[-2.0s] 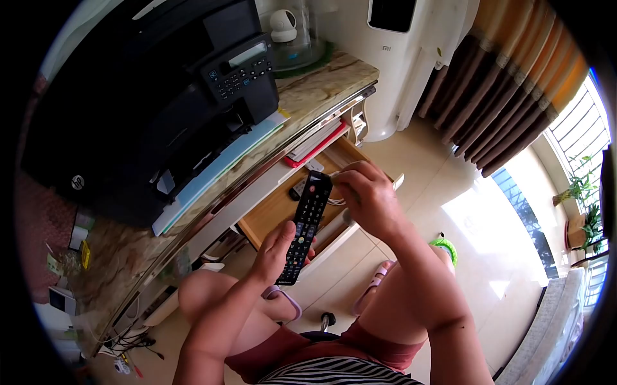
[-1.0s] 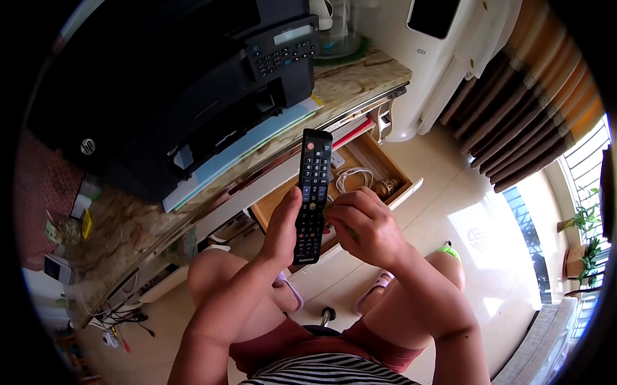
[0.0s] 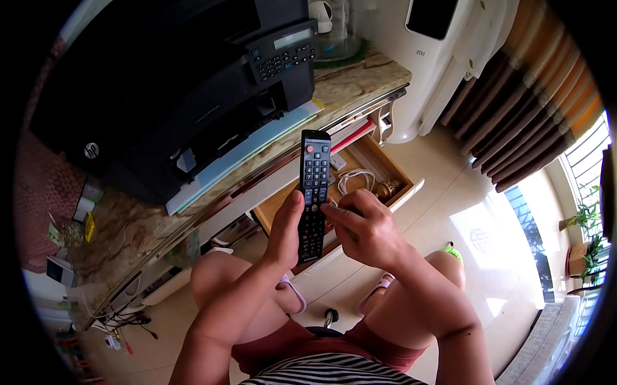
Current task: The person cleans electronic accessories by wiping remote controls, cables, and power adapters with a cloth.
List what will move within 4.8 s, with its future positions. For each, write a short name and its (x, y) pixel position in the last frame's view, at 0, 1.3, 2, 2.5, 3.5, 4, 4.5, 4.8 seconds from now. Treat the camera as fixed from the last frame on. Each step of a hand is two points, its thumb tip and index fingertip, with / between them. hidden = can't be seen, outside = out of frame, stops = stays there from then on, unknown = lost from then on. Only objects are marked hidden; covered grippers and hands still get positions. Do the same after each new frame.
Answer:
black TV remote control: (313, 196) (325, 191) (329, 196) (335, 191) (332, 205) (325, 202) (318, 201) (301, 194)
green and gray cloth: (344, 223) (343, 246) (355, 214) (351, 218) (358, 216) (366, 227) (345, 229) (334, 212)
left hand: (295, 191)/(322, 193) (315, 203)/(318, 180) (316, 204)/(325, 185) (324, 210)/(323, 185) (319, 205)/(335, 194) (322, 205)/(332, 197) (340, 216)/(327, 193) (324, 205)/(311, 183)
right hand: (341, 223)/(330, 211) (327, 222)/(336, 210) (345, 206)/(346, 197) (340, 212)/(340, 202) (351, 211)/(350, 199) (360, 201)/(361, 195) (345, 205)/(343, 194) (349, 227)/(354, 194)

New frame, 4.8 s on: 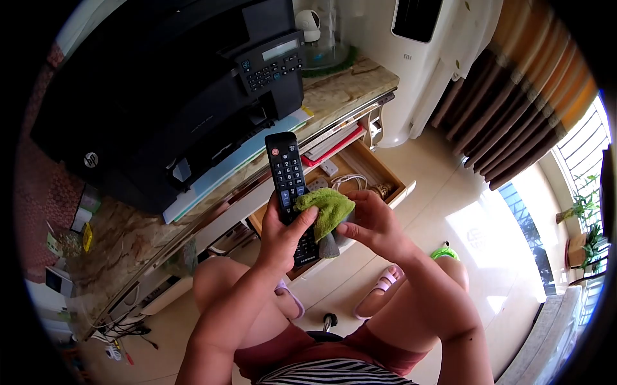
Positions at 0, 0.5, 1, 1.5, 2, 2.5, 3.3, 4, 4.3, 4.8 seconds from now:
black TV remote control: (292, 198) (282, 197) (292, 192) (309, 199) (325, 208) (305, 197) (308, 199) (313, 202) (311, 198) (319, 200)
green and gray cloth: (326, 215) (323, 212) (332, 195) (338, 218) (355, 208) (338, 244) (358, 209) (368, 212) (353, 232) (344, 246)
left hand: (315, 209)/(302, 188) (305, 208)/(292, 187) (316, 203)/(299, 183) (290, 193)/(312, 191) (312, 205)/(328, 202) (287, 188)/(316, 199) (296, 194)/(312, 182) (304, 202)/(308, 182) (302, 196)/(309, 179) (312, 208)/(310, 183)
right hand: (340, 229)/(344, 197) (346, 202)/(339, 197) (342, 188)/(342, 178) (332, 203)/(337, 188) (342, 196)/(356, 184) (323, 240)/(335, 222) (328, 215)/(326, 207) (333, 219)/(330, 211) (342, 210)/(341, 202) (332, 223)/(334, 217)

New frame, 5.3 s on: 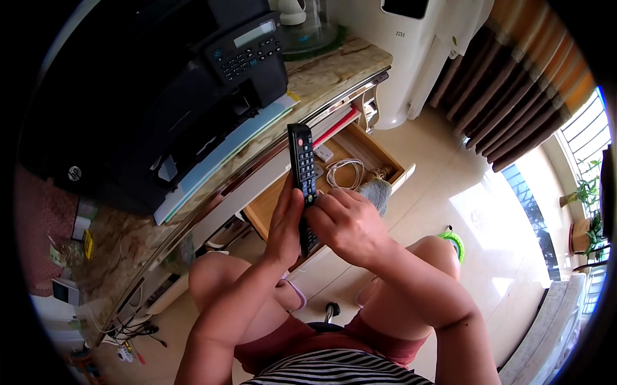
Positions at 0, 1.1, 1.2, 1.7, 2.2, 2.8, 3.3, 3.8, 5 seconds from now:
black TV remote control: (306, 189) (302, 187) (301, 188) (308, 187) (307, 187) (306, 189) (294, 189) (293, 189) (313, 197)
green and gray cloth: (366, 202) (332, 239) (331, 241) (333, 235) (335, 246) (361, 207) (352, 226) (338, 239) (344, 226)
left hand: (294, 189)/(300, 169) (288, 195)/(291, 169) (289, 197)/(294, 173) (295, 194)/(299, 171) (295, 193)/(300, 170) (294, 193)/(303, 174) (272, 186)/(299, 180) (270, 183)/(301, 181) (294, 192)/(319, 189)
right hand: (319, 223)/(318, 215) (316, 215)/(318, 208) (316, 221)/(317, 213) (319, 209)/(322, 200) (318, 229)/(319, 221) (318, 232)/(320, 229) (334, 210)/(339, 206) (330, 215)/(333, 207) (336, 200)/(340, 194)

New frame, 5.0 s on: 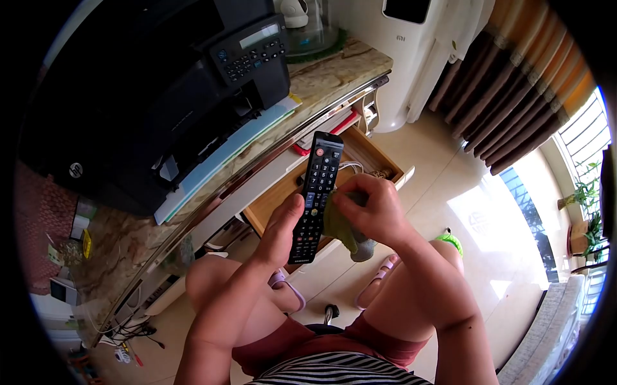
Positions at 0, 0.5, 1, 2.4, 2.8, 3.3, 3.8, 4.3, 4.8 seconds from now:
black TV remote control: (315, 198) (313, 198) (306, 195) (279, 179) (266, 179) (268, 176) (274, 174) stops
green and gray cloth: (346, 226) (351, 228) (336, 240) (339, 250) (341, 241) (358, 219) (337, 251) (335, 243) (340, 238)
left hand: (296, 193)/(321, 190) (298, 197)/(319, 189) (305, 194)/(314, 187) (256, 186)/(287, 168) (240, 186)/(271, 165) (241, 180)/(272, 160) (247, 184)/(282, 161) (254, 198)/(287, 166) (252, 188)/(289, 166)
right hand: (338, 201)/(342, 195) (343, 200)/(345, 194) (324, 215)/(328, 209) (324, 234)/(329, 226) (322, 233)/(327, 228) (320, 242)/(321, 241) (328, 227)/(334, 218) (329, 210)/(339, 196) (334, 208)/(346, 192)

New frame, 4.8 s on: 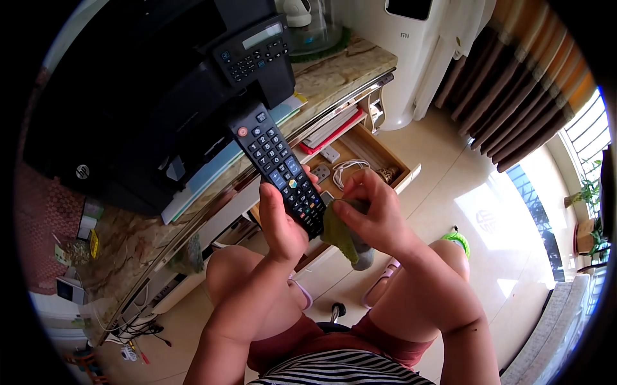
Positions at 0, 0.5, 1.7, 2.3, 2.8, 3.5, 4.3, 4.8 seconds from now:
black TV remote control: (283, 173) (300, 171) (291, 171) (299, 171) (304, 171) (305, 183) (311, 207) (330, 225)
green and gray cloth: (346, 236) (365, 210) (345, 252) (337, 249) (336, 258) (369, 214) (320, 221) (350, 160)
left hand: (257, 187)/(294, 165) (284, 184)/(303, 161) (261, 177)/(302, 165) (278, 198)/(307, 165) (290, 198)/(309, 164) (283, 182)/(311, 171) (285, 182)/(319, 196) (338, 235)/(344, 214)
right hand: (340, 206)/(351, 190) (326, 219)/(328, 205) (334, 229)/(343, 215) (328, 214)/(347, 211) (321, 230)/(342, 225) (373, 177)/(374, 177) (327, 251)/(312, 235) (351, 188)/(341, 167)

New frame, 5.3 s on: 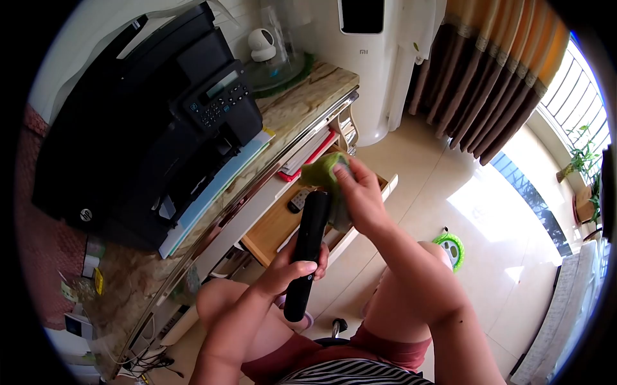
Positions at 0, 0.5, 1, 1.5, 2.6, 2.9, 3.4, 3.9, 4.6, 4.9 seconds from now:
black TV remote control: (306, 254) (288, 234) (297, 239) (263, 217) (255, 218) (252, 215) (269, 211) (252, 214) (257, 213) (257, 216)
green and gray cloth: (330, 184) (290, 198) (286, 195) (285, 255) (285, 249) (349, 259) (343, 247) (321, 248) (336, 243) (333, 244)
left hand: (316, 263)/(324, 246) (264, 215)/(292, 202) (273, 218)/(301, 199) (236, 203)/(264, 188) (226, 207)/(256, 187) (216, 198)/(243, 183) (281, 214)/(263, 187) (269, 205)/(266, 199) (266, 203)/(266, 192) (276, 209)/(274, 198)
right hand: (335, 163)/(327, 162) (292, 234)/(283, 193) (289, 221)/(274, 192) (296, 279)/(274, 259) (304, 273)/(274, 255) (358, 248)/(338, 232) (350, 224)/(327, 218) (323, 245)/(315, 206) (325, 212)/(311, 212) (319, 223)/(318, 217)

